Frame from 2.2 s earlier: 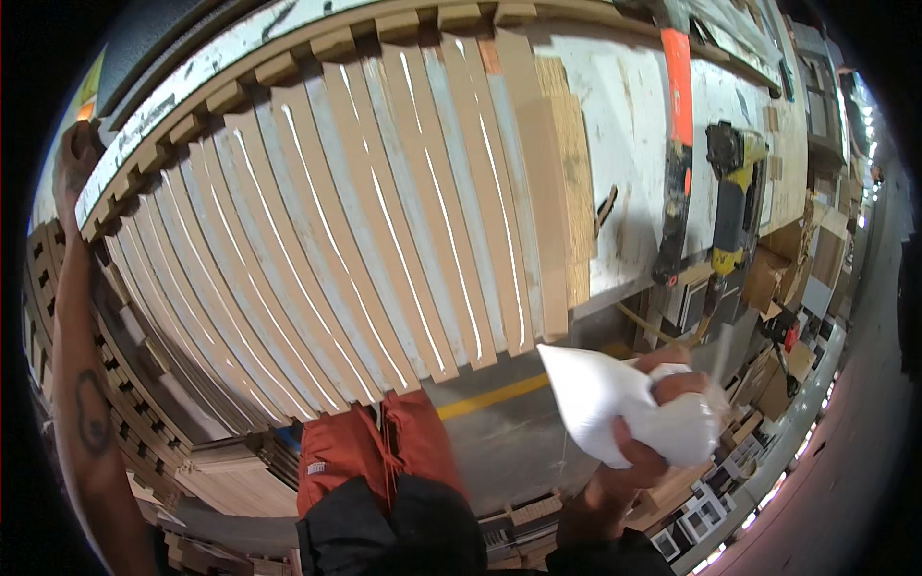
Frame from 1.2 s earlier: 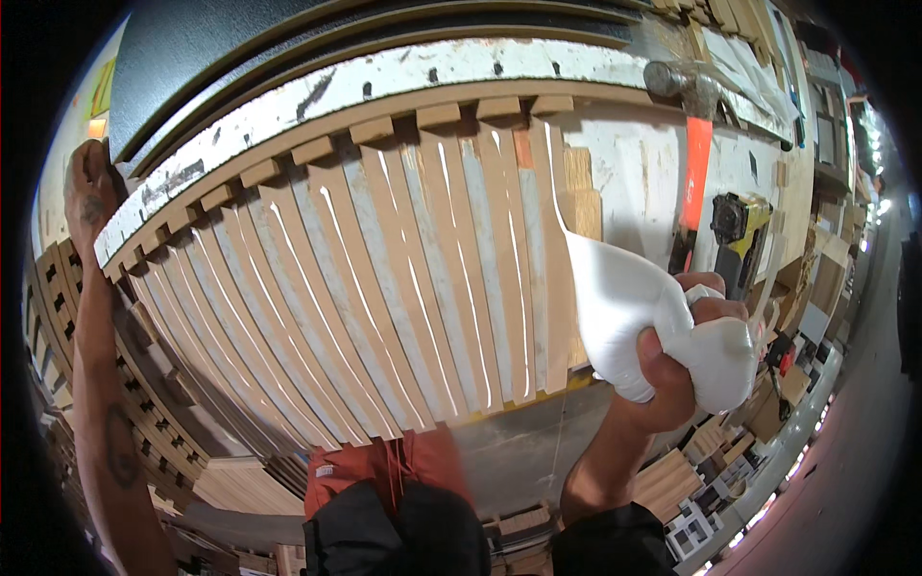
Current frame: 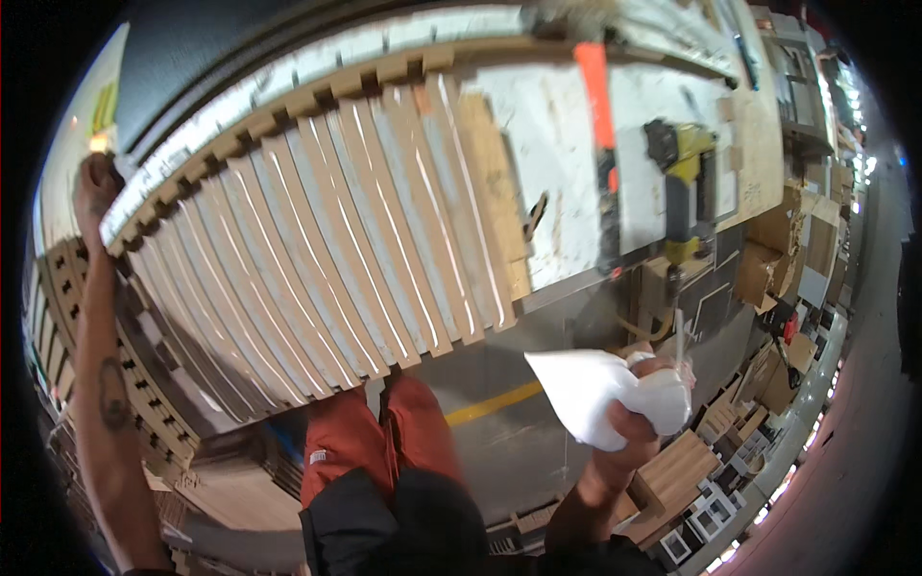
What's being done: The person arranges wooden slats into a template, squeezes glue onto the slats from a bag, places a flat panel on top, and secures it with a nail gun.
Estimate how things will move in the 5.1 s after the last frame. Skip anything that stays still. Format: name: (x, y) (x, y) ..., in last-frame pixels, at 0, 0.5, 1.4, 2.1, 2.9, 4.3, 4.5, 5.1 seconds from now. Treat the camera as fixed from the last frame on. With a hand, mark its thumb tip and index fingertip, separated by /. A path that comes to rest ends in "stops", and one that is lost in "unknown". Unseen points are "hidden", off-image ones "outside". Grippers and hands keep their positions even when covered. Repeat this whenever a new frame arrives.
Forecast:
white glue bag: (611, 396) (791, 289) (711, 111) stops
flat black panel: (216, 43) (216, 43) (216, 43) (327, 13) (333, 6) (318, 321) (339, 334) (337, 255)
left hand: (107, 166)/(102, 161) (124, 178)/(125, 179) (307, 441)/(315, 440) (171, 100)/(151, 114) (125, 131)/(144, 121) (106, 537)/(80, 478) (121, 556)/(103, 530) (97, 518)/(88, 489)
right hand: (613, 416)/(639, 373) (808, 291)/(802, 222) (727, 135)/(711, 136) outside outside unknown

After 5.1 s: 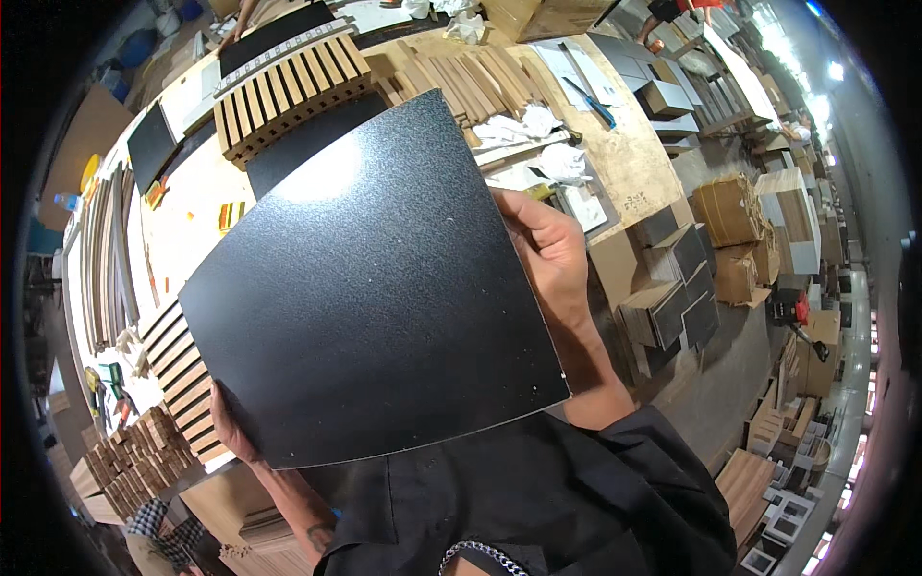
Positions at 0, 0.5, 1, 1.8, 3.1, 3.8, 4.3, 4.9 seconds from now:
flat black panel: (372, 295) (347, 302) (342, 301) (321, 318) (374, 305) (361, 314) (355, 310) (358, 300)
left hand: (211, 397)/(222, 371) (199, 408)/(209, 360) (208, 412)/(212, 367) (194, 452)/(156, 389) (253, 365)/(240, 345) (292, 356)/(278, 352) (288, 353)/(278, 345) (298, 340)/(283, 336)
right hand: (482, 226)/(461, 192) (562, 226)/(571, 196) (563, 212)/(526, 204) (568, 259)/(531, 210) (505, 274)/(503, 249) (433, 279)/(446, 258) (421, 273)/(435, 252) (429, 273)/(438, 251)

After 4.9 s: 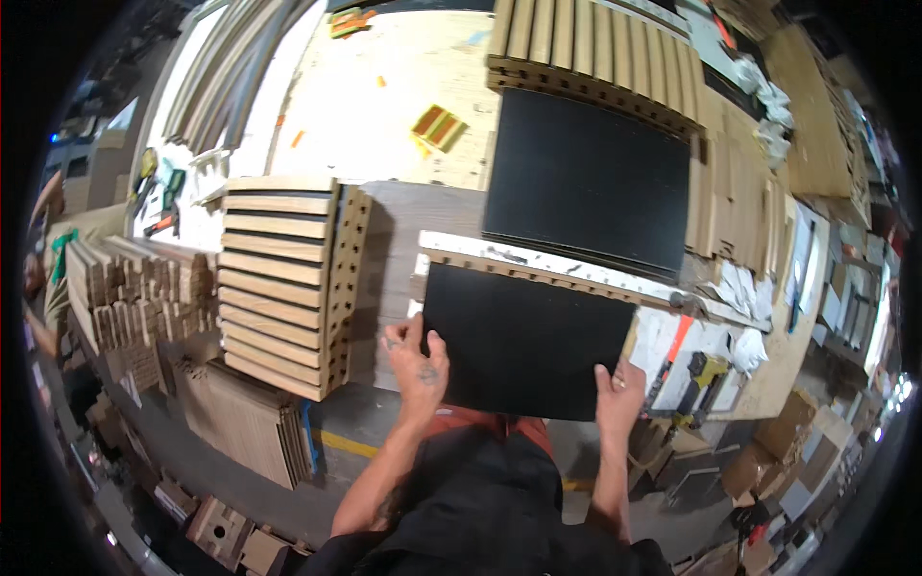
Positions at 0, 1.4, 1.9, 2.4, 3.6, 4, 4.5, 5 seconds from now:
left hand: (434, 336)/(418, 316) (563, 286)/(560, 252) (612, 302)/(621, 272) (468, 287)/(435, 264) (448, 400)/(428, 381) (421, 400)/(407, 384) (576, 291)/(572, 255) (571, 286)/(561, 255)
right hand: (599, 372)/(621, 359) (528, 373)/(557, 355) (572, 390)/(597, 372) (604, 317)/(630, 303) (597, 408)/(607, 398) (579, 413)/(591, 412) (532, 379)/(579, 340) (678, 354)/(710, 349)

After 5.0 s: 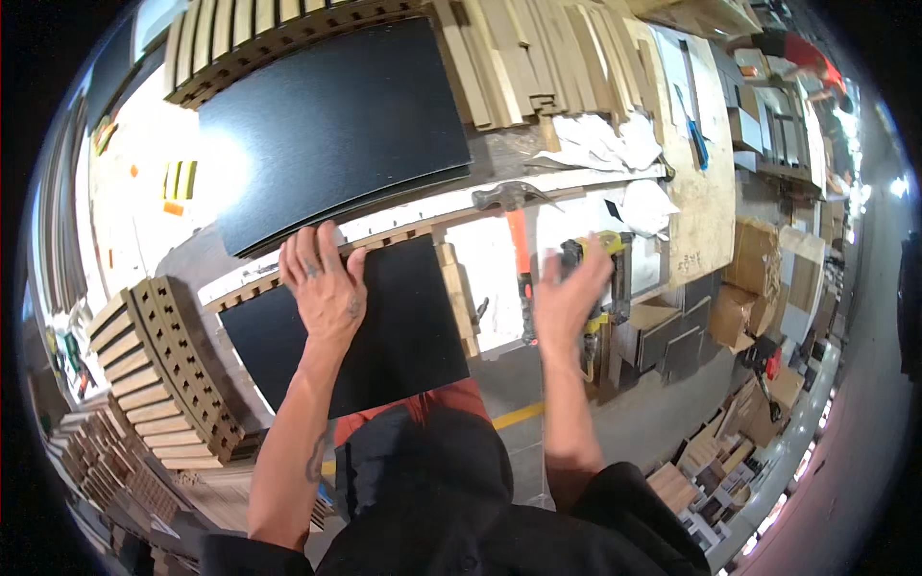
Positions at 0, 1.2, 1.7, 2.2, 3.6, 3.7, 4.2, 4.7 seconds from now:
yellow nail gun: (599, 276) (474, 286) (471, 279) (558, 386) (452, 313) (453, 305) (452, 293) (457, 297)
left hand: (359, 249)/(330, 223) (371, 250)/(339, 224) (372, 252)/(341, 227) (493, 449)/(463, 369) (344, 288)/(310, 254) (344, 289)/(313, 256) (340, 285)/(308, 251) (336, 284)/(306, 253)
right hand: (551, 257)/(594, 235) (466, 302)/(468, 287) (462, 297)/(466, 297) (596, 418)/(580, 369) (441, 329)/(443, 303) (441, 322)/(445, 296) (438, 317)/(453, 281) (433, 324)/(458, 283)

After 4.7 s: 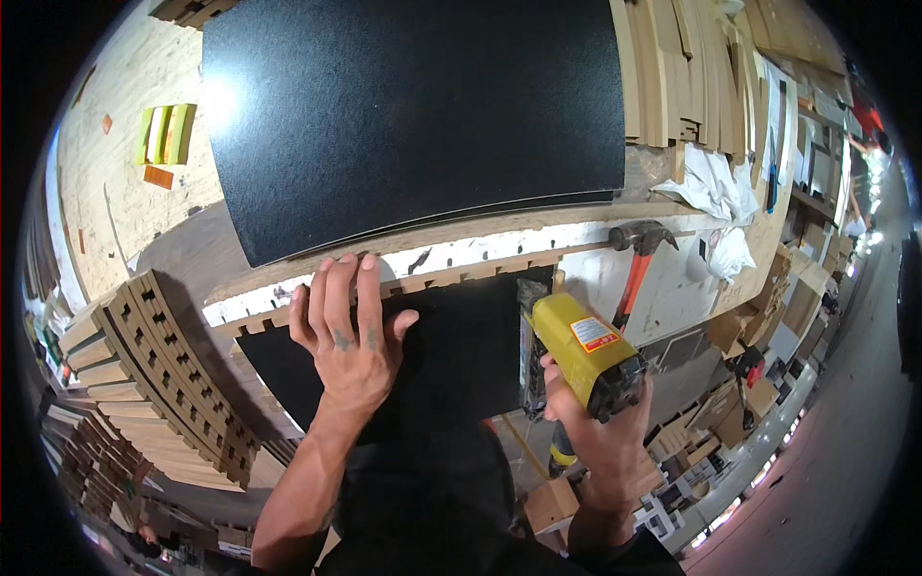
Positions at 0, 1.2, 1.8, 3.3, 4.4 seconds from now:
yellow nail gun: (579, 356) (517, 371) (480, 382) (407, 402) (344, 410)
left hand: (412, 310)/(369, 263) (387, 305)/(375, 262) (358, 325)/(354, 265) (276, 346)/(252, 329) (280, 346)/(255, 327)
right hand: (549, 386)/(569, 328) (489, 408)/(514, 335) (454, 416)/(480, 332) (392, 432)/(411, 353) (327, 440)/(343, 359)

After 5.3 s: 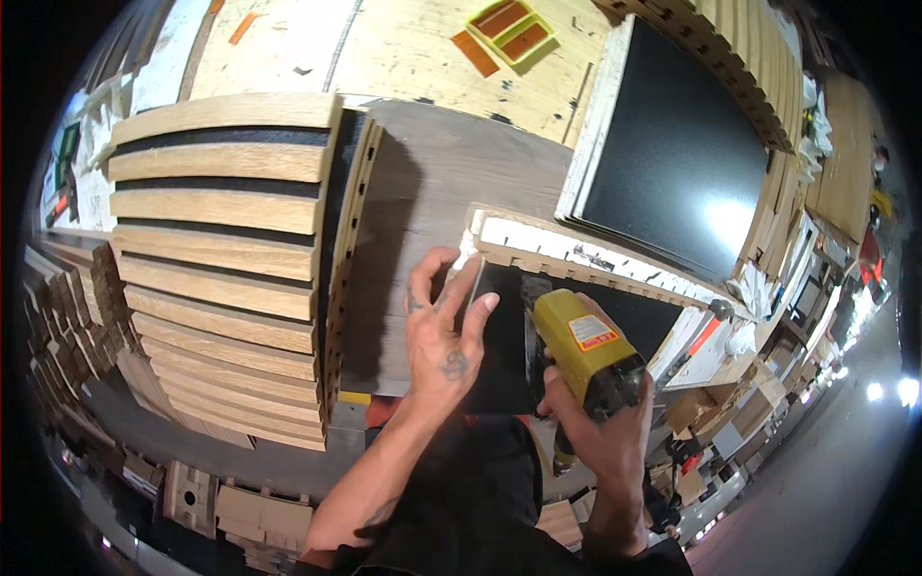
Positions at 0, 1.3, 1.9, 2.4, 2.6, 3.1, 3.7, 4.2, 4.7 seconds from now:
yellow nail gun: (581, 350) (640, 417) (495, 431) (496, 434) (528, 436) (513, 433) (536, 504) (554, 557) (658, 399)
left hand: (491, 297)/(475, 261) (459, 392)/(437, 374) (463, 395)/(438, 386) (473, 399)/(442, 384) (494, 394)/(470, 378) (495, 385)/(489, 370) (506, 301)/(459, 300) (513, 310)/(471, 300) (498, 348)/(465, 330)
right hand: (548, 380)/(573, 309) (628, 443)/(633, 385) (503, 447)/(484, 416) (503, 449)/(491, 421) (533, 449)/(516, 418) (516, 448)/(507, 418) (568, 359)/(539, 339) (489, 547)/(455, 541) (661, 412)/(662, 379)

